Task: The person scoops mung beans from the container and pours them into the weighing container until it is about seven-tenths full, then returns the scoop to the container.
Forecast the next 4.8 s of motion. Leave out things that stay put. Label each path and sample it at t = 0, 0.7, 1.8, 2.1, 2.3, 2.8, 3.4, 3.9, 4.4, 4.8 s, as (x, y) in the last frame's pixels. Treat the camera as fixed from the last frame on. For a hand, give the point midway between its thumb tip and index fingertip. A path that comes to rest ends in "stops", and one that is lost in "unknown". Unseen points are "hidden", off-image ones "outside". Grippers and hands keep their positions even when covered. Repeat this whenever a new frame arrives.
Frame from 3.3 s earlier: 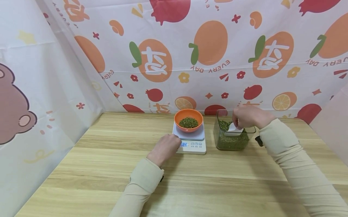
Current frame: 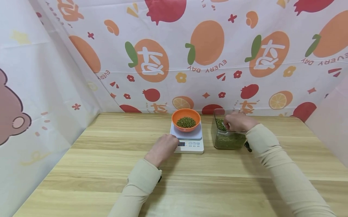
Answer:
white plastic scoop: (225, 127) (225, 127) (224, 126) (224, 125) (224, 124) (225, 122) (225, 121) (227, 120) (228, 118) (230, 114)
right hand: (222, 129) (221, 130) (222, 129) (222, 128) (223, 126) (224, 125) (226, 125) (228, 125) (231, 125) (233, 122)

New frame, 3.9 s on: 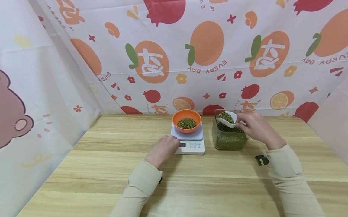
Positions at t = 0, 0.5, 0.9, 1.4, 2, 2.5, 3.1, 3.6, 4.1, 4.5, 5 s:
white plastic scoop: (227, 120) (229, 119) (230, 114) (233, 111) (232, 111) (230, 111) (225, 109) (219, 109) (213, 109) (209, 108) (206, 109)
right hand: (228, 126) (231, 126) (233, 123) (235, 120) (234, 121) (232, 120) (227, 118) (221, 116) (215, 116) (211, 115) (207, 115)

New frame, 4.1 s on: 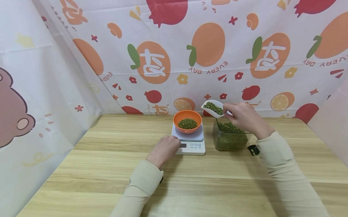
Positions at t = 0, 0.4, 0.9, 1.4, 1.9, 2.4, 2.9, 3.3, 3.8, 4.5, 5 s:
white plastic scoop: (214, 109) (210, 109) (207, 109) (204, 111) (201, 114) (200, 116) (199, 114) (200, 110) (201, 107) stops
right hand: (216, 116) (212, 116) (208, 115) (205, 116) (201, 117) (198, 119) (196, 115) (198, 110) (199, 106) stops

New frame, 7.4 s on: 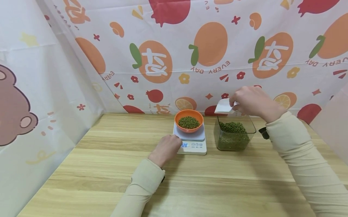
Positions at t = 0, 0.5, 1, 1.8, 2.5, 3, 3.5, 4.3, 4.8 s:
white plastic scoop: (224, 107) (232, 108) (235, 112) (239, 117) (243, 126) (243, 129) (241, 132) (237, 134) (236, 135)
right hand: (225, 108) (234, 107) (236, 109) (239, 111) (242, 116) (240, 119) (235, 122) (230, 124) (231, 128)

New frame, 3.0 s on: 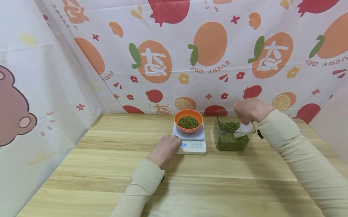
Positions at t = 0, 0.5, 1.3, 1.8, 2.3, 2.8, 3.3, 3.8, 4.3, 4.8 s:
white plastic scoop: (243, 130) (240, 132) (237, 135) (235, 135) (234, 135) (233, 135) (231, 134) (229, 133) stops
right hand: (240, 119) (234, 122) (230, 124) (231, 128) (229, 127) (228, 128) (227, 128) (226, 130) stops

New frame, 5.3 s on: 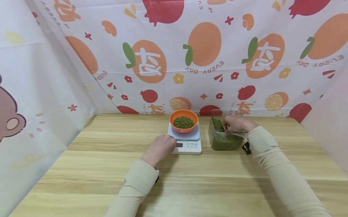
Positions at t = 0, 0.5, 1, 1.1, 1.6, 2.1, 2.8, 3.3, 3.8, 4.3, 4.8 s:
white plastic scoop: (223, 130) (222, 128) (221, 127) (221, 126) (222, 125) (223, 125) (225, 125) (226, 122) (229, 115) (229, 113) (228, 111)
right hand: (219, 132) (220, 130) (220, 129) (220, 129) (221, 129) (223, 129) (226, 129) (227, 128) (230, 125) (230, 122) (229, 120)

